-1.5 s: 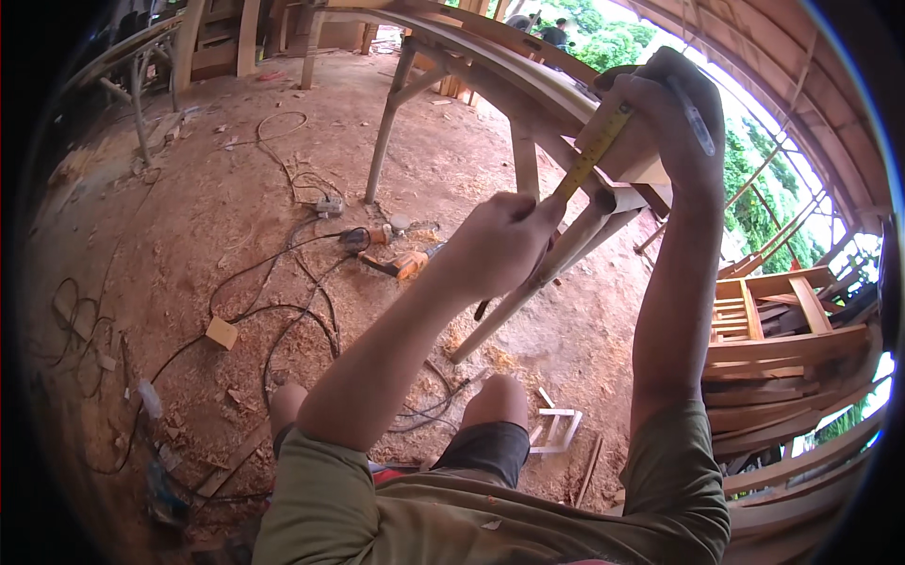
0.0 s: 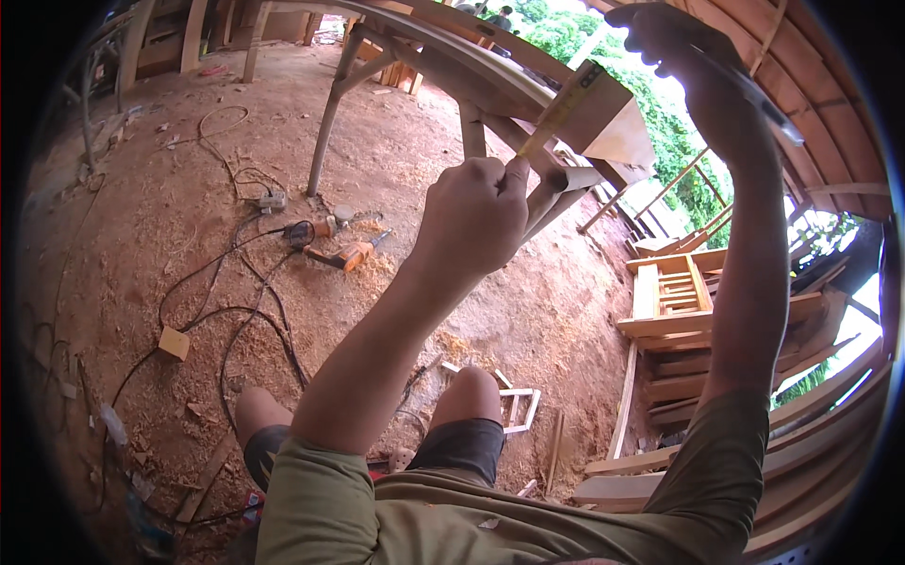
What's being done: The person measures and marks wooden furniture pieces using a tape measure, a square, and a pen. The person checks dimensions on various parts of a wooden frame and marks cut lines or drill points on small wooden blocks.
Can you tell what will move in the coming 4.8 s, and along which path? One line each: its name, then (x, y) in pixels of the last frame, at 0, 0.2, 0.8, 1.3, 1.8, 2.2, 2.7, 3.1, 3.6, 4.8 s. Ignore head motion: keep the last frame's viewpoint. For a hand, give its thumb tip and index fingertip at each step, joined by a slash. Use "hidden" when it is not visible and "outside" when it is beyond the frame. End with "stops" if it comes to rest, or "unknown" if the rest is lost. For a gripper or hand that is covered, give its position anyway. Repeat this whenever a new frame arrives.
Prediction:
clear white pen: (758, 99) (749, 77) (644, 34) (627, 39) (620, 44) (619, 43) (622, 42) (626, 40) (705, 20) (659, 48)
right hand: (638, 34)/(622, 28) (630, 55)/(611, 50) (601, 75)/(604, 75) (590, 70)/(611, 75) (588, 69)/(612, 76) (586, 67)/(613, 77) (585, 70)/(618, 77) (590, 70)/(624, 78) (603, 55)/(598, 59) (591, 101)/(597, 101)

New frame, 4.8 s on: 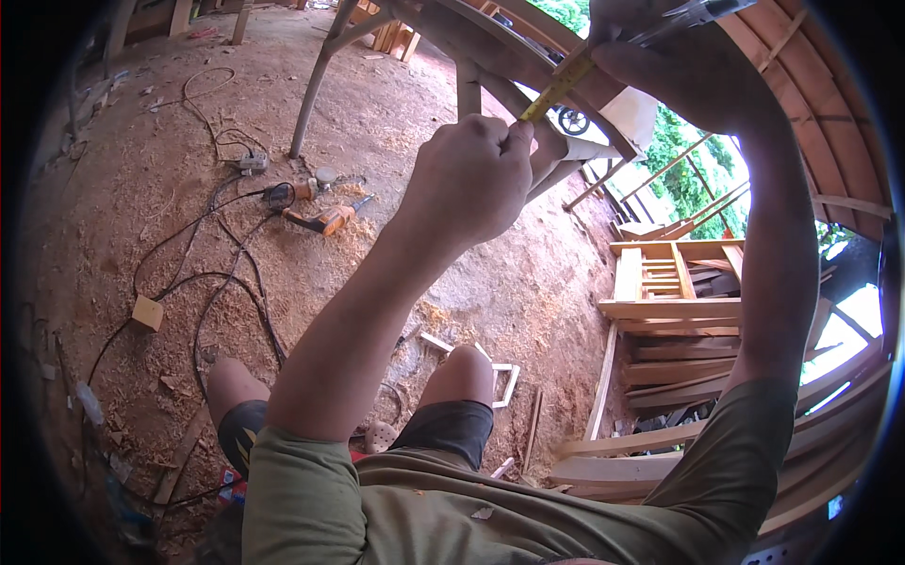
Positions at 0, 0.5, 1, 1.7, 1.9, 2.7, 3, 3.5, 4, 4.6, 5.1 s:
yellow and black tape measure: (532, 114) (527, 113) (529, 115) (530, 113) (517, 117) (297, 354) (310, 416) (202, 419) (158, 257) (175, 93) (169, 68)
clear white pen: (690, 17) (685, 12) (683, 11) (708, 10) (770, 30) hidden hidden (630, 116) (636, 130) outside outside
left hand: (524, 129)/(501, 170) (521, 129)/(498, 169) (518, 124)/(496, 175) (518, 125)/(494, 175) (507, 127)/(481, 178) (299, 351)/(300, 370) (309, 412)/(325, 437) (199, 422)/(230, 470) (156, 242)/(150, 284) (173, 83)/(164, 108) (170, 65)/(163, 78)
right hand: (614, 56)/(616, 60) (608, 51)/(613, 57) (606, 61)/(613, 59) (608, 38)/(609, 43) outside (629, 69)/(622, 74) (615, 91)/(613, 90) (562, 74)/(572, 93) (572, 114)/(577, 116) outside outside

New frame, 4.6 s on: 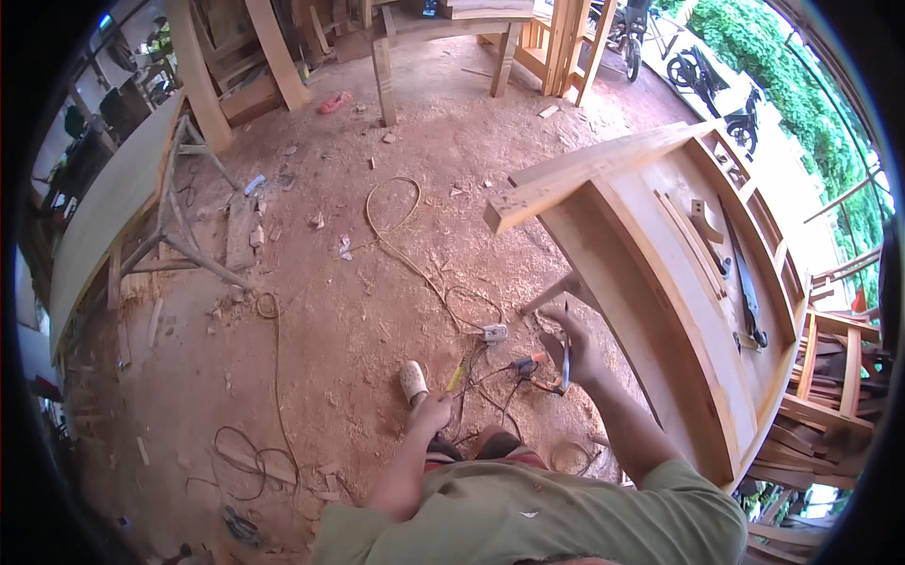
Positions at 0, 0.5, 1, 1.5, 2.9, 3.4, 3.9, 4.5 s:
yellow and black tape measure: (450, 391) (403, 331) (456, 319) (447, 251) (498, 209) stops
clear white pen: (566, 356) (490, 203) (497, 182) (506, 157) (547, 186) (540, 205) (524, 204) (513, 204)
left hand: (447, 392)/(443, 400) (404, 331)/(406, 347) (460, 312)/(457, 324) (450, 233)/(457, 248) (493, 216)/(495, 229) stops
right hand: (541, 337)/(543, 316) (476, 192)/(491, 192) (490, 167)/(496, 159) (478, 172)/(487, 149) (510, 170)/(511, 160) (496, 194)/(502, 182) (504, 199)/(506, 184) (494, 213)/(498, 202)

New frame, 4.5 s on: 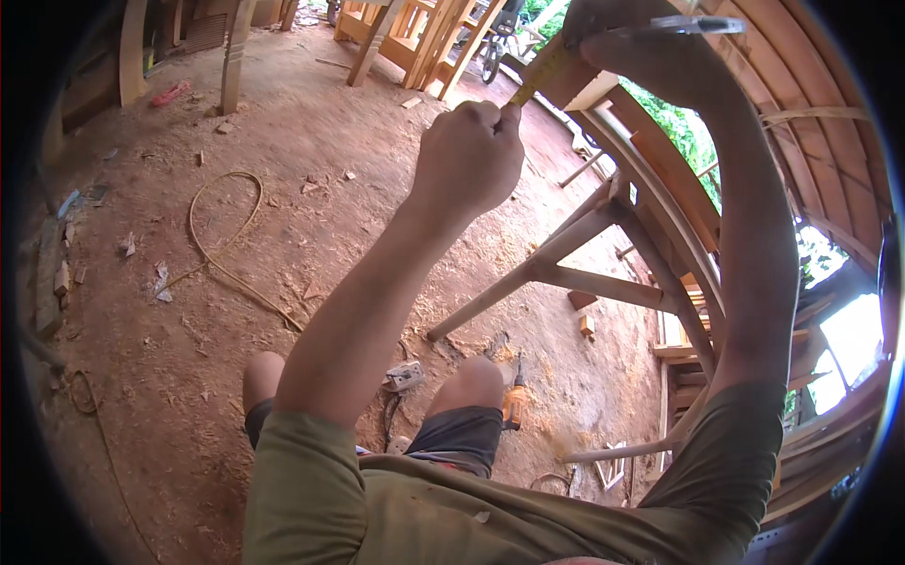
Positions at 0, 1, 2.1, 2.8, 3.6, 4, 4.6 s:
yellow and black tape measure: (518, 99) (525, 85) (525, 83) (539, 81) (547, 78) (548, 79) (537, 85)
clear white pen: (682, 25) hidden hidden (667, 38) (673, 26) (676, 25) (766, 67)
left hand: (513, 109)/(497, 145) (514, 106)/(498, 139) (515, 102)/(493, 148) (517, 109)/(505, 135) (515, 112)/(507, 124) (521, 112)/(512, 132) (521, 105)/(498, 145)
right hand: (591, 53)/(584, 41) (590, 47)/(598, 52) (587, 43)/(604, 53) (576, 75)/(579, 63) (579, 67)/(588, 67) (578, 70)/(588, 69) (631, 32)/(625, 27)

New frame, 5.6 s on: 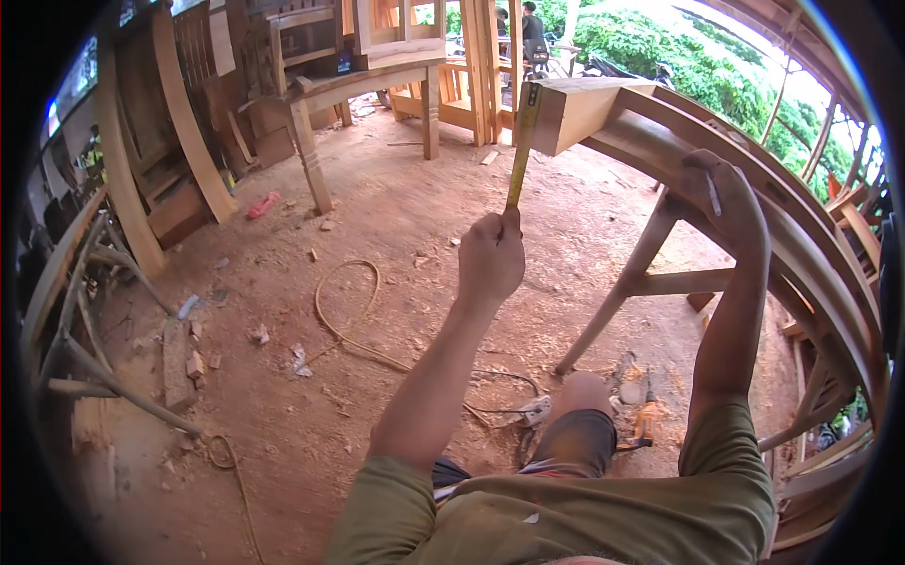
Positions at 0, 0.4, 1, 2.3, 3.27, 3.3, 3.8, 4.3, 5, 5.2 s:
yellow and black tape measure: (512, 206) (505, 212) (542, 209) (765, 226) stops
clear white pen: (713, 194) (714, 185) (688, 170) hidden (829, 243) (835, 245) (804, 232) (600, 188) (472, 172) (459, 147)
try square with yellow blade and black handle: hidden hidden hidden (816, 270) (842, 219) (845, 217) (740, 228) (676, 224) (554, 181) (543, 166)
left hand: (509, 209)/(511, 243) (504, 218)/(510, 251) (546, 203)/(548, 227) (396, 535)/(383, 530) (337, 298)/(323, 315) (348, 266)/(335, 283) (676, 135)/(687, 149) (667, 176)/(659, 187) (636, 127)/(628, 158) (618, 118)/(618, 153)
right hand: (689, 181)/(688, 159) (687, 177)/(689, 156) (677, 162)/(686, 151) (822, 271)/(828, 274) (823, 228)/(833, 230) (825, 230)/(837, 230) (726, 221)/(721, 235) (665, 215)/(708, 257) (486, 171)/(495, 172) (485, 148)/(483, 145)

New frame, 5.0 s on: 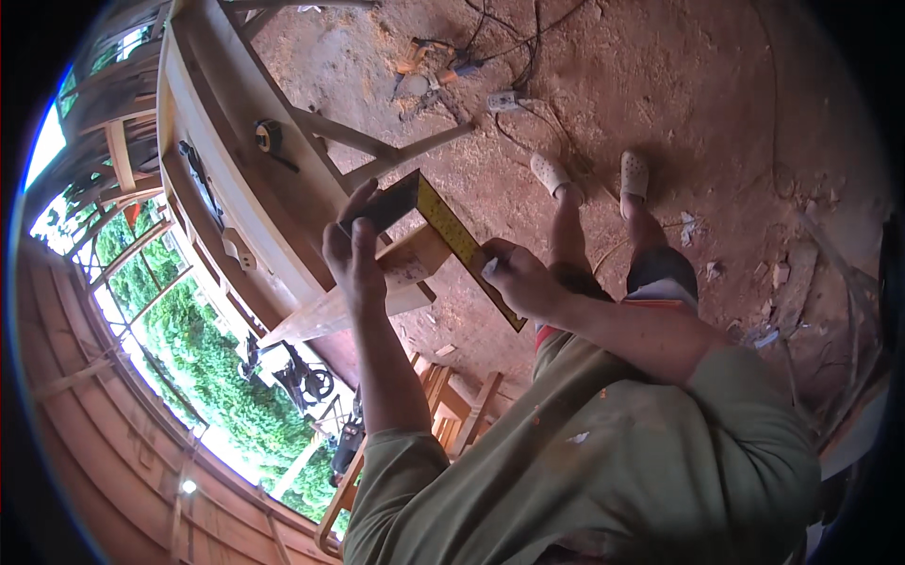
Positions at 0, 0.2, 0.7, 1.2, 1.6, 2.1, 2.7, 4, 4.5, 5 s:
clear white pen: (491, 268) (491, 294) (490, 298) (484, 284) (484, 265) (477, 265) (471, 266) (484, 232) (487, 228) (476, 215)
try square with yellow blade and black handle: (438, 219) (440, 234) (434, 239) (433, 235) (432, 235) (427, 234) (423, 233) (418, 227) stops
left hand: (359, 217)/(372, 210) (370, 230)/(377, 218) (395, 231)/(386, 206) (384, 227)/(382, 201) (377, 229)/(378, 201) stops
right hand: (480, 263)/(472, 262) (473, 281)/(471, 289) (467, 290)/(470, 297) (463, 273)/(451, 265) (452, 261)/(439, 255) (448, 259)/(435, 258) (447, 259)/(432, 260) (437, 237)/(440, 231) (440, 237)/(445, 234) (435, 233)/(438, 230)

